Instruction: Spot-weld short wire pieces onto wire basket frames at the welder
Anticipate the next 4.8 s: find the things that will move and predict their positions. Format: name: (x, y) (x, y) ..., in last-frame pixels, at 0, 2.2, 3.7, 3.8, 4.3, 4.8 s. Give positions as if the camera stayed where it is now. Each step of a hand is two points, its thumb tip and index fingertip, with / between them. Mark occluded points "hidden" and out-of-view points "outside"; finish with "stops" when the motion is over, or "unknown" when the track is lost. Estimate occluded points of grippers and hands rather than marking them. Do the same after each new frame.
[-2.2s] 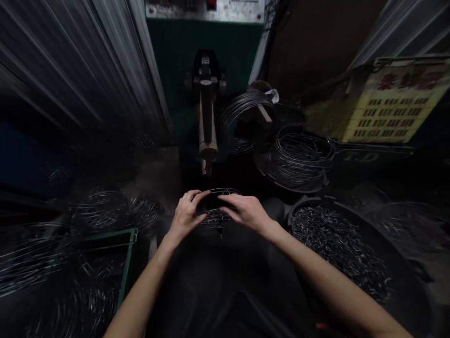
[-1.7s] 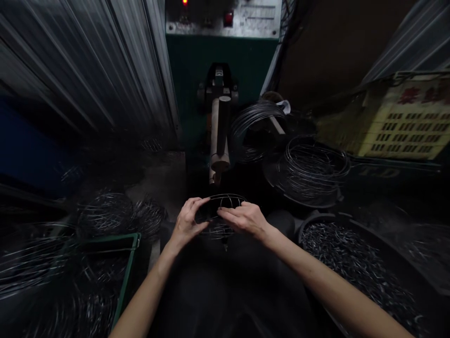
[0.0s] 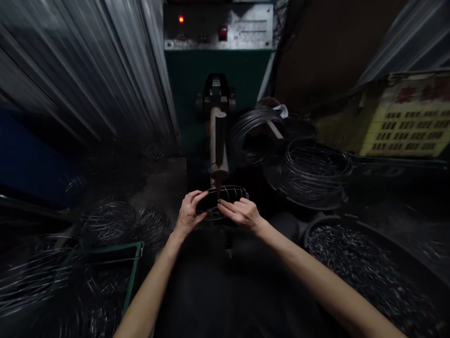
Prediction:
round wire basket frame: (221, 204) (210, 221) (227, 217) (226, 216) (224, 211) (225, 210)
left hand: (208, 211)/(205, 193) (190, 237)/(185, 215) (208, 228)/(211, 207) (208, 227)/(211, 206) (207, 220)/(209, 201) (208, 219)/(210, 200)
right hand: (225, 207)/(217, 206) (372, 291)/(372, 297) (230, 221)/(222, 221) (230, 220)/(222, 220) (228, 215)/(220, 214) (229, 214)/(219, 215)

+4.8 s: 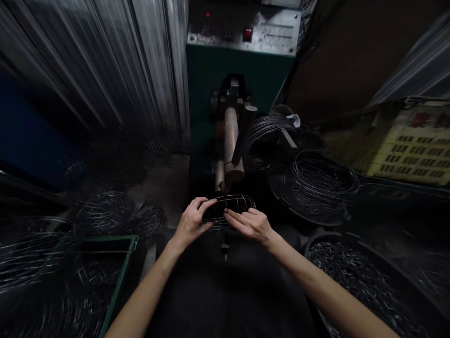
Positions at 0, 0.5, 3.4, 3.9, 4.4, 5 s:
round wire basket frame: (228, 212) (228, 208) (211, 207) (211, 207) (211, 207) (224, 204)

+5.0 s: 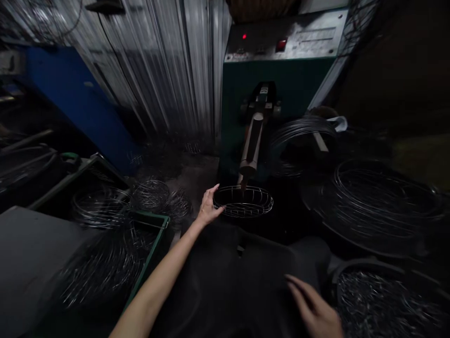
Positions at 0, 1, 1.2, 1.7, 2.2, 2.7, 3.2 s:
round wire basket frame: (243, 201) (228, 228) (232, 225) (235, 226) (243, 225) (248, 219) (248, 215)
left hand: (223, 207)/(218, 186) (210, 226)/(201, 203) (213, 225)/(207, 207) (219, 224)/(217, 205) (232, 225)/(240, 208) (231, 220)/(232, 196) (229, 214)/(236, 199)
right hand: (294, 290)/(288, 279) (385, 336)/outside outside (311, 294)/(311, 293) (245, 227)/(243, 216) (248, 223)/(239, 218) (247, 219)/(238, 214)

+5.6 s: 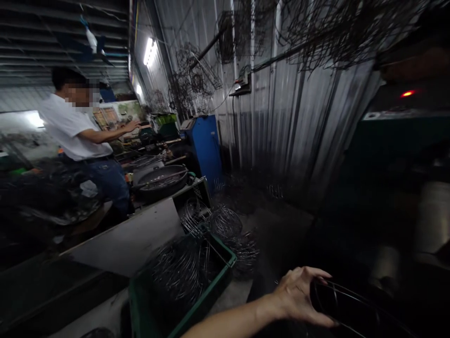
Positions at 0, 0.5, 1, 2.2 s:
round wire basket frame: (355, 312) outside outside (421, 333)
left hand: (344, 335)/(329, 275) (361, 330)/(357, 286) outside/(389, 317) (373, 313)/(383, 286)

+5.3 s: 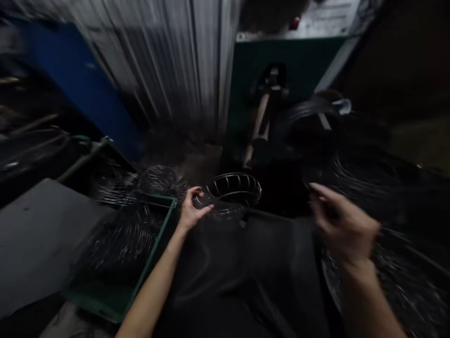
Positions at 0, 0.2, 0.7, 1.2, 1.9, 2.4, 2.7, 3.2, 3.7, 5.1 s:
round wire basket frame: (229, 193) (237, 194) (231, 210) (206, 236) (193, 241) (216, 209) (234, 182) (271, 151) (236, 184) (235, 182)
left hand: (213, 207)/(202, 190) (220, 202)/(210, 184) (208, 215)/(208, 191) (183, 221)/(181, 195) (187, 230)/(186, 218) (220, 183)/(229, 192) (227, 168)/(241, 179) (250, 147)/(260, 159) (243, 166)/(250, 166) (242, 163)/(247, 163)
right hand: (310, 208)/(309, 197) (307, 213)/(304, 205) (284, 200)/(279, 197) (219, 221)/(218, 221) (222, 225)/(218, 219) (266, 196)/(260, 194) (279, 178)/(271, 178) (288, 171)/(283, 173) (286, 166)/(279, 167) (268, 162)/(265, 161)

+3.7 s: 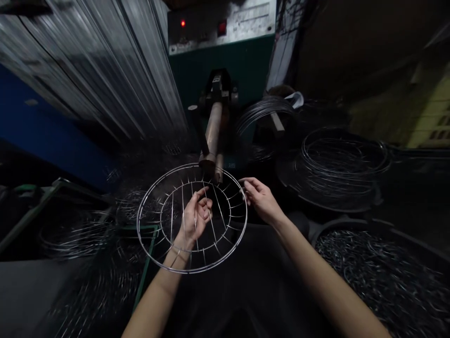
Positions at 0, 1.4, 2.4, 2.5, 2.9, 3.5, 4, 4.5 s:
round wire basket frame: (193, 217) (196, 212) (191, 210) (193, 212) (192, 207) (192, 207) (191, 204) (190, 203)
left hand: (198, 193)/(208, 190) (198, 188)/(206, 185) (192, 188)/(198, 189) (192, 188)/(199, 189) (191, 185)/(198, 186) (192, 185)/(195, 190) (188, 183)/(192, 187) (189, 184)/(191, 187)
right hand: (242, 184)/(238, 183) (225, 180)/(225, 178) (221, 180)/(222, 179) (220, 179)/(222, 180) (219, 175)/(221, 176) (219, 177)/(222, 178) (214, 172)/(217, 174) (228, 182)/(229, 178)

